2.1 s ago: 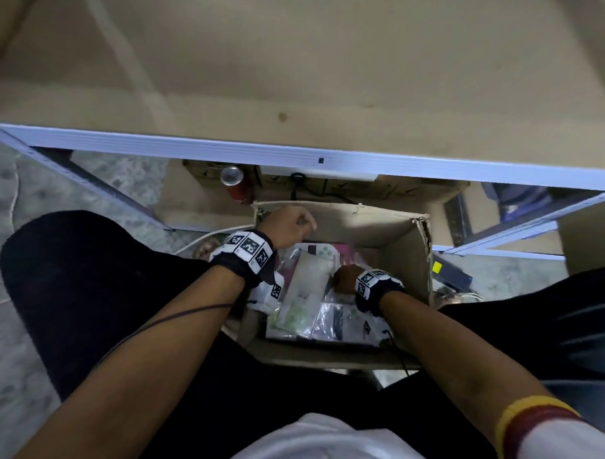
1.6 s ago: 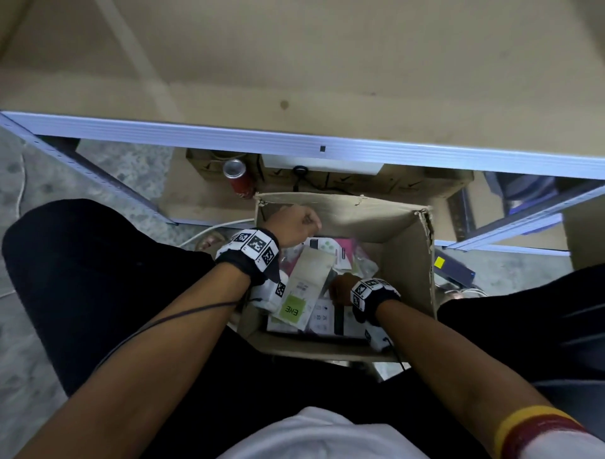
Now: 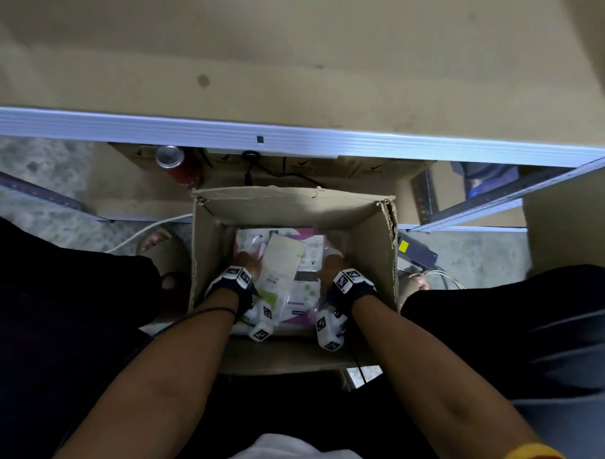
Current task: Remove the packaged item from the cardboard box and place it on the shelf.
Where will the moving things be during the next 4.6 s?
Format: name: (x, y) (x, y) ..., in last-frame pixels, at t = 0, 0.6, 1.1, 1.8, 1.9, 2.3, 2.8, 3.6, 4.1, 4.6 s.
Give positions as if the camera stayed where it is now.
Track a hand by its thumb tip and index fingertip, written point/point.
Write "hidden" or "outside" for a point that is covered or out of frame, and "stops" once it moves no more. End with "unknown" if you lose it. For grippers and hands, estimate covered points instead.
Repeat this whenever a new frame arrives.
white packets with green label: (279, 274) (295, 283) (320, 265) (324, 257) (326, 256) (329, 254) (329, 254) (333, 253) (330, 254) (326, 256)
white packets with green label: hidden hidden (289, 322) (289, 322) (289, 322) (289, 322) (289, 322) (293, 329) (296, 333) (291, 326)
left hand: (256, 263)/(249, 261) (275, 284)/(273, 283) (270, 295)/(264, 279) (270, 280)/(272, 267) (275, 270)/(281, 253) (285, 266)/(285, 250) (281, 276)/(278, 274) (284, 286)/(284, 283) (274, 326)/(280, 316) (278, 316)/(278, 308)
right hand: (315, 272)/(321, 262) (308, 274)/(315, 275) (331, 257)/(332, 252) (337, 251)/(332, 247) (341, 250)/(336, 248) (345, 251)/(341, 245) (346, 252)/(344, 244) (350, 253)/(348, 244) (349, 256)/(345, 248) (347, 257)/(343, 249)

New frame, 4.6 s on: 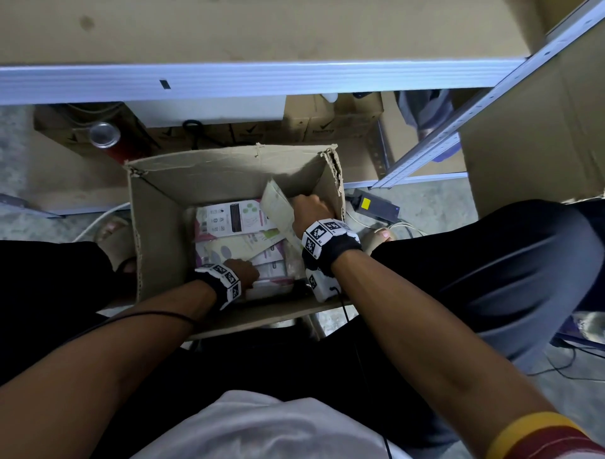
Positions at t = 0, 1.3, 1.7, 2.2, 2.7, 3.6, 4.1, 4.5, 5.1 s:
white packets with green label: (283, 218) (284, 176) (378, 19) outside outside outside outside stops
white packets with green label: (257, 290) (223, 255) (55, 32) outside outside outside outside stops
left hand: (247, 285)/(247, 279) (210, 205)/(210, 208) outside outside outside outside outside outside (215, 191)/(217, 201)
right hand: (302, 215)/(299, 209) (317, 147)/(311, 141) outside outside outside outside outside outside (275, 202)/(275, 213)

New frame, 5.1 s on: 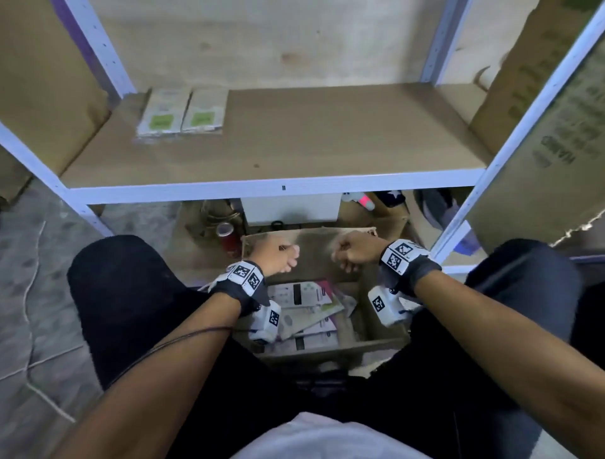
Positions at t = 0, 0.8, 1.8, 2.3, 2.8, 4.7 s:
pink and white packets: hidden hidden hidden hidden (301, 288) (317, 264)
left hand: (298, 247)/(297, 254) (287, 289)/(290, 293) (290, 286)/(291, 295) (285, 281)/(289, 282) (285, 283)/(286, 289) (298, 312)/(297, 311)
right hand: (336, 255)/(336, 262) (313, 287)/(314, 288) (311, 294)/(303, 281) (312, 297)/(302, 283) (320, 299)/(315, 292) (337, 264)/(334, 259)

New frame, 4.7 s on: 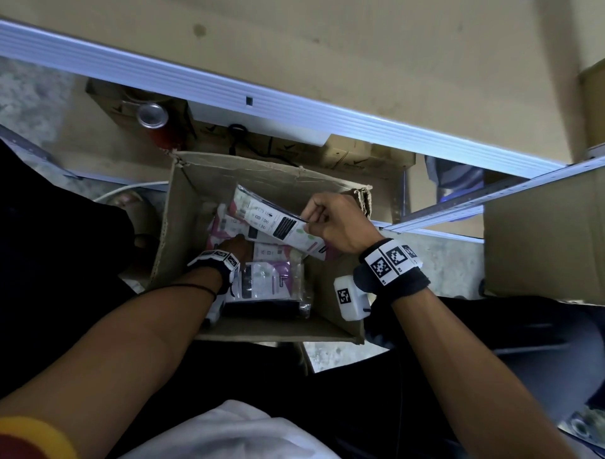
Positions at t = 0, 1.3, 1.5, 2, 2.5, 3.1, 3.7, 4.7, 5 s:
pink and white packets: (279, 223) (280, 211) (281, 212) (327, 197) (439, 108) outside outside outside outside
purple and white packets: (260, 252) (267, 242) (271, 269) (277, 239) (227, 24) outside outside outside outside
left hand: (245, 252)/(245, 248) (251, 263)/(257, 267) (259, 250)/(263, 262) (270, 210)/(273, 213) outside outside outside outside (220, 127)/(226, 139)
right hand: (306, 229)/(305, 222) (310, 206)/(301, 206) (313, 204)/(303, 206) (349, 182)/(344, 170) (481, 54)/(485, 44) outside outside (219, 6)/(222, 7) (295, 157)/(292, 154)

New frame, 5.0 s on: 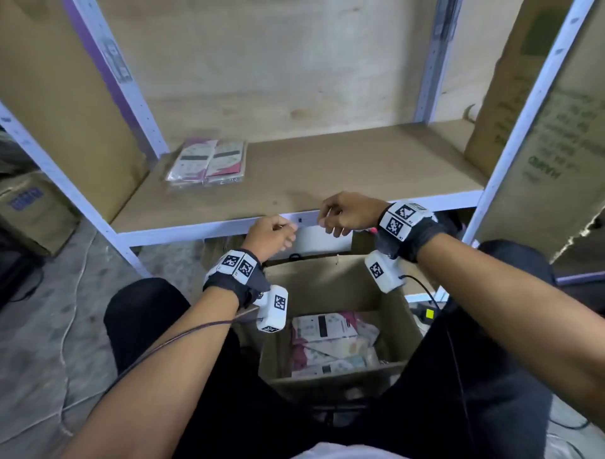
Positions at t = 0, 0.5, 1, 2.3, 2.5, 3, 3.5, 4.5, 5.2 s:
teal and white packets: (331, 367) (331, 367) (331, 367) (322, 328) (322, 341) (324, 329) (326, 322) (331, 271) (328, 274)
cream packet with green label: (336, 347) (336, 347) (336, 347) (336, 347) (336, 347) (336, 347) (336, 347) (342, 340) (344, 360)
left hand: (292, 227)/(295, 232) (328, 287)/(327, 294) (307, 305)/(312, 308) (306, 306)/(310, 313) (302, 305)/(307, 313) (302, 307)/(304, 314) (311, 317)/(314, 322) (333, 339)/(333, 320) (333, 355)/(326, 342)
right hand: (325, 222)/(324, 225) (355, 284)/(357, 286) (337, 318)/(342, 323) (334, 322)/(335, 322) (336, 336)/(336, 334) (336, 322)/(338, 322) (338, 319)/(339, 322) (352, 271)/(345, 267) (346, 276)/(342, 272)

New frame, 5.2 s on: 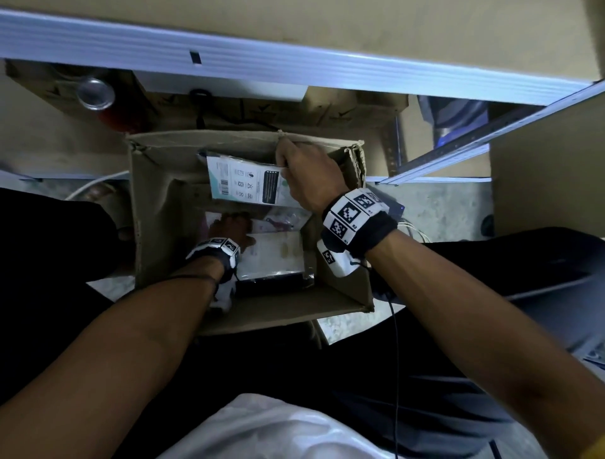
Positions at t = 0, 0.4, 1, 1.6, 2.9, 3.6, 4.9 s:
teal and white packets: (257, 183) (264, 188) (264, 194) (271, 202) outside outside hidden
cream packet with green label: (265, 254) (274, 258) (275, 261) (256, 272) hidden hidden hidden
left hand: (252, 241)/(246, 222) (256, 250)/(254, 245) (259, 246)/(261, 239) (230, 236)/(240, 232) unknown
right hand: (288, 170)/(282, 160) (293, 172)/(287, 164) (287, 168)/(280, 159) (310, 168)/(300, 172) outside outside outside

